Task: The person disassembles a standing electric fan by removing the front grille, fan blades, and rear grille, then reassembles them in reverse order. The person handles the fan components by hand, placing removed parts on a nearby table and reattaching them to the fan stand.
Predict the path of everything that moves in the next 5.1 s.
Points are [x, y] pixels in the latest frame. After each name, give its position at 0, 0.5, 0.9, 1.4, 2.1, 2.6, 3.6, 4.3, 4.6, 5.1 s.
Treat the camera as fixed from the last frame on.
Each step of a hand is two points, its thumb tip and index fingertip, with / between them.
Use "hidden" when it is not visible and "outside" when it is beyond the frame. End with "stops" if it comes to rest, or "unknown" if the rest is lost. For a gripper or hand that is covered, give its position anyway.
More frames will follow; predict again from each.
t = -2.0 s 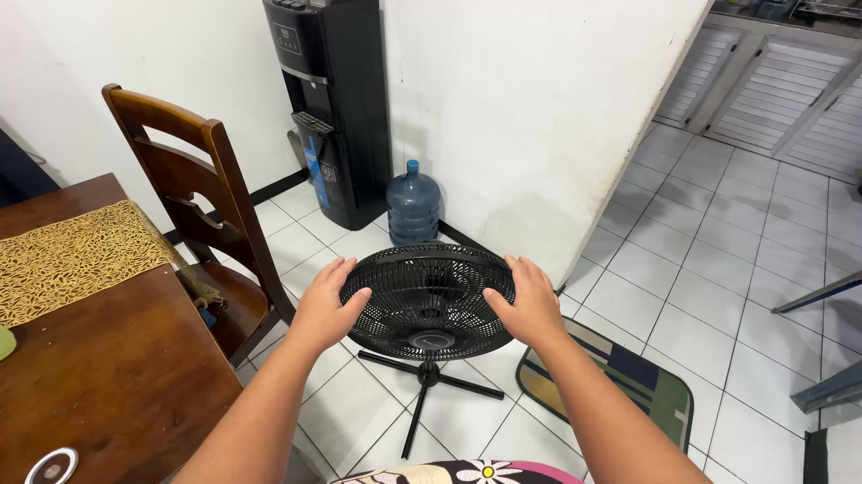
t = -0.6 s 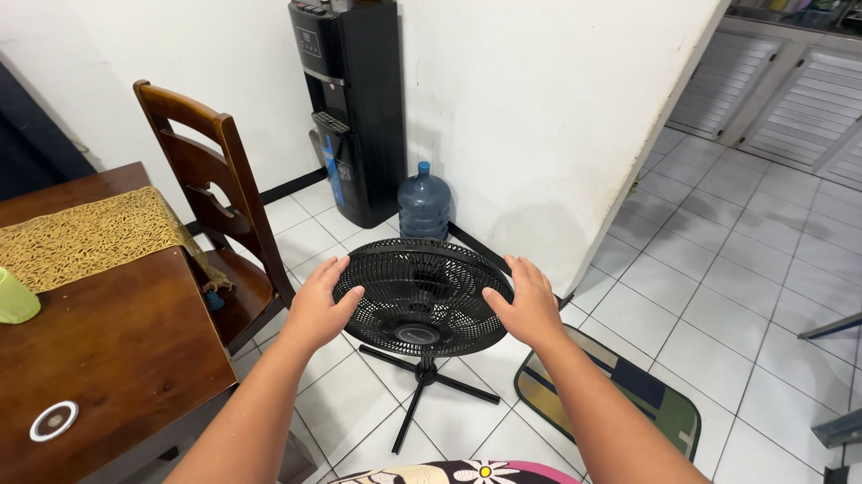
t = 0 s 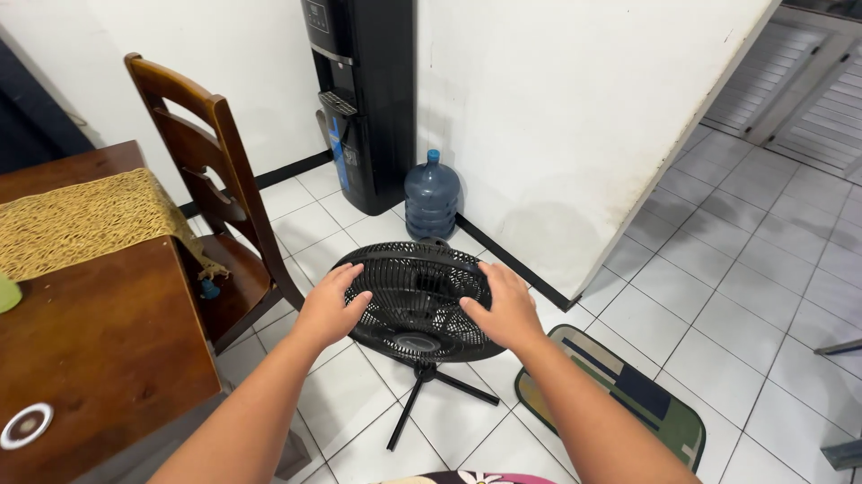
black standing fan: [427, 285] [421, 277] [414, 276] [418, 278] [406, 299] [410, 302] [414, 303] [412, 306] stops
left hand: [367, 295]/[358, 264] [371, 272]/[378, 257] [380, 270]/[385, 261] [380, 277]/[385, 267] [377, 265]/[380, 253] [386, 236]/[388, 228] [391, 243]/[396, 234] [393, 246]/[395, 238] [393, 245]/[393, 238] [400, 252]/[410, 238]
right hand: [465, 303]/[483, 264] [410, 292]/[424, 275] [396, 286]/[432, 271] [390, 290]/[428, 255] [389, 286]/[404, 265] [382, 298]/[398, 253] [421, 255]/[430, 256] [425, 269]/[428, 259] [424, 271]/[427, 260] [417, 277]/[422, 267]

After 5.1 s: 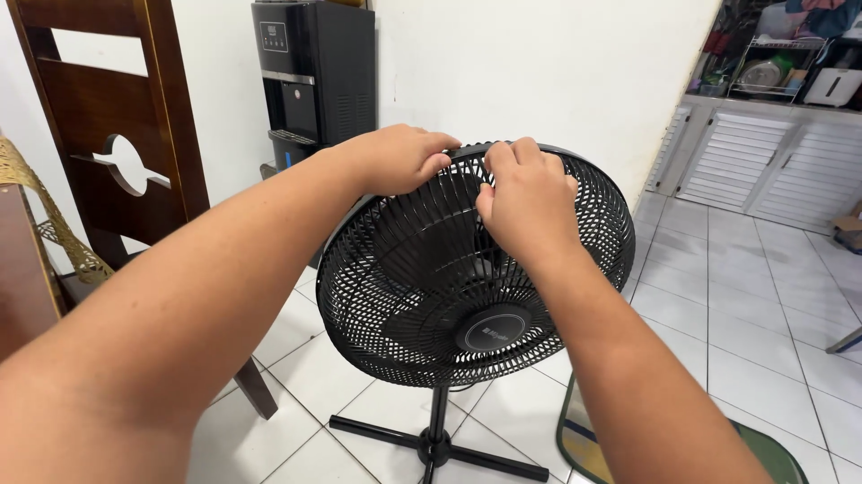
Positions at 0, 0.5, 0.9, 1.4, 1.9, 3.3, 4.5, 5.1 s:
black front fan grille: [485, 293] [480, 321] [487, 295] [489, 294] [472, 286] [467, 288] [458, 294] [452, 292]
left hand: [449, 159]/[458, 144] [440, 145]/[445, 140] [449, 154]/[459, 126] [517, 213]/[468, 160] [460, 222]/[439, 136] [469, 210]/[440, 143] [452, 225]/[438, 149] [436, 226]/[428, 151]
right hand: [485, 192]/[493, 168] [476, 225]/[467, 196] [492, 194]/[491, 155] [573, 155]/[565, 136] [560, 166]/[547, 155] [529, 149]/[525, 150] [595, 258]/[582, 248] [589, 271]/[574, 265]

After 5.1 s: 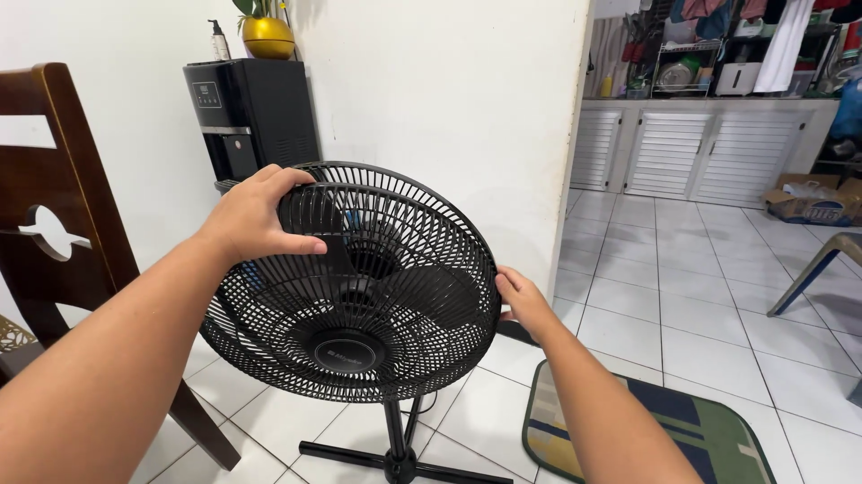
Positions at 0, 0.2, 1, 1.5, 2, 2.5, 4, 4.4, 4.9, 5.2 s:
black front fan grille: [347, 312] [348, 312] [349, 313] [343, 312] [346, 315] [329, 335] [385, 280] [388, 273] [393, 275] [392, 267]
black standing fan: [364, 272] [364, 272] [370, 272] [367, 273] [370, 272] [367, 277] [387, 268] stops
left hand: [320, 251]/[306, 184] [322, 245]/[310, 180] [338, 260]/[331, 184] [332, 253]/[315, 184] [335, 256]/[316, 187] [309, 319]/[284, 234] [248, 317]/[249, 305] [261, 319]/[248, 307] stops
right hand: [497, 273]/[488, 269] [502, 280]/[493, 280] [508, 273]/[505, 282] [495, 327]/[484, 327] [487, 368]/[458, 371] [484, 360]/[455, 366] [494, 342]/[488, 342] [497, 334]/[486, 333] [474, 402]/[480, 394] [407, 404]/[412, 392]

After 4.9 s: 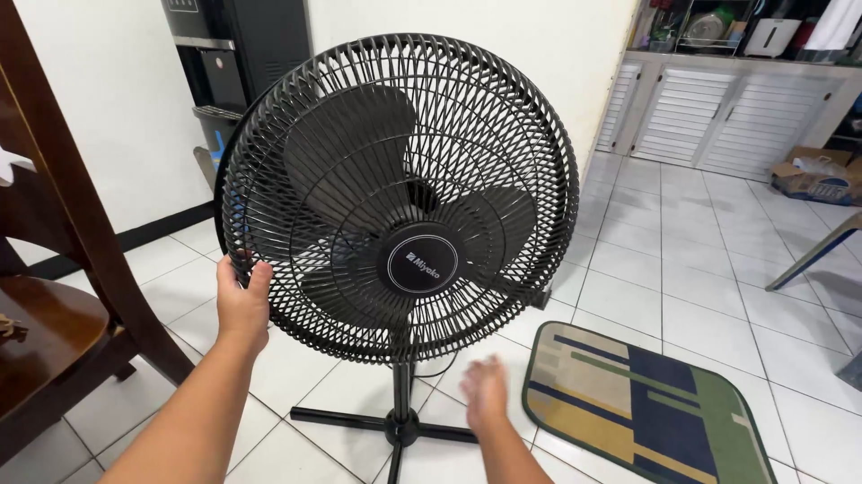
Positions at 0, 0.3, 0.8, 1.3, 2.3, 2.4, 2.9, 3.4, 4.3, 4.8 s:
black front fan grille: [411, 222] [408, 214] [410, 214] [440, 218] [451, 225] [455, 222] [504, 219] [543, 227] [613, 293] [693, 263]
black standing fan: [411, 212] [409, 208] [405, 205] [416, 213] [395, 221] [399, 226] [412, 225] [409, 221] [407, 204] [407, 204]
left hand: [266, 265]/[249, 252] [261, 264]/[247, 252] [255, 262]/[240, 251] [309, 247]/[264, 231] [279, 285]/[247, 238] [278, 301]/[229, 243] [293, 316]/[278, 257] [289, 320]/[253, 284] [406, 357]/[436, 346] [394, 236]/[414, 216]
right hand: [486, 361]/[490, 353] [416, 361]/[420, 349] [415, 358]/[416, 347] [408, 359]/[409, 349] [295, 212]/[324, 158] [309, 208]/[349, 170] [397, 146]/[427, 117] [562, 55]/[601, 70] [852, 91]/[845, 129] outside

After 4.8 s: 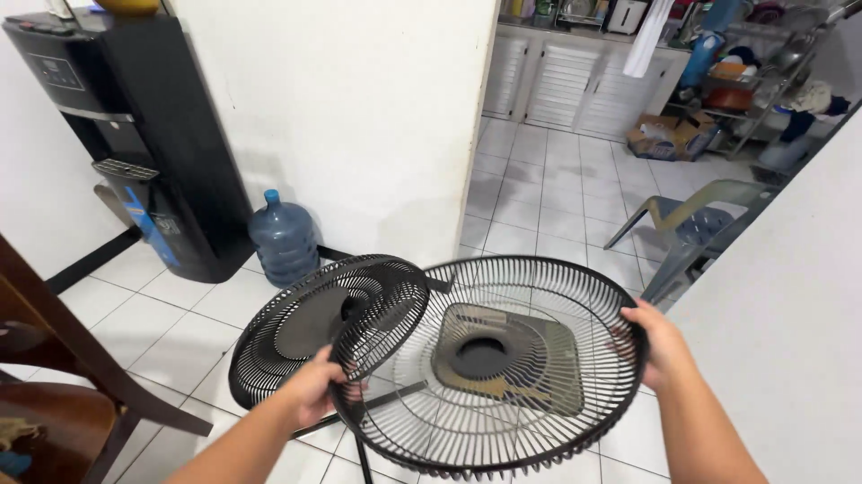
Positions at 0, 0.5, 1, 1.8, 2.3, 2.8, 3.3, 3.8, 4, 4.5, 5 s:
black front fan grille: [485, 360] [414, 356] [222, 468] outside outside outside stops
black standing fan: [334, 325] [334, 325] [334, 325] [334, 325] [334, 325] [334, 325] [334, 325] [334, 325] [347, 328] [351, 317] [356, 317]
left hand: [339, 379]/[346, 347] [226, 414]/[247, 377] outside outside outside outside outside [285, 367]/[267, 351] [302, 346]/[276, 335] [303, 323]/[298, 321] [305, 319]/[297, 321]
right hand: [624, 309]/[621, 299] [565, 294]/[549, 288] [398, 356]/[403, 354] outside/[84, 446] outside/[77, 456] outside/[112, 454] [344, 403]/[344, 404] [398, 371]/[397, 378] [384, 366]/[379, 371] [369, 341]/[365, 340] [362, 336]/[361, 346]

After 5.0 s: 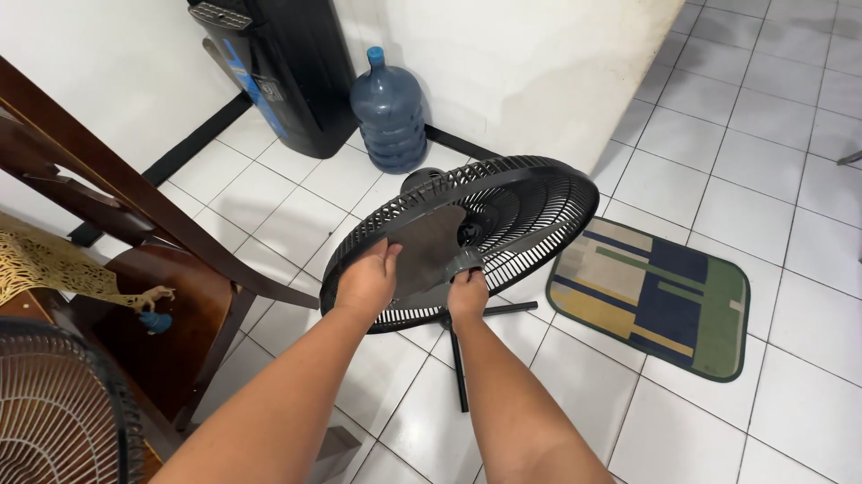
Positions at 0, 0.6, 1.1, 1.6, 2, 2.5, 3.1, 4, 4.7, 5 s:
left hand: [394, 245]/[386, 242] [390, 249]/[380, 247] [391, 249]/[383, 232] [394, 252]/[386, 234] [392, 248]/[386, 234] [392, 253]/[383, 237] [383, 248]/[373, 247] [378, 240]/[366, 225] stops

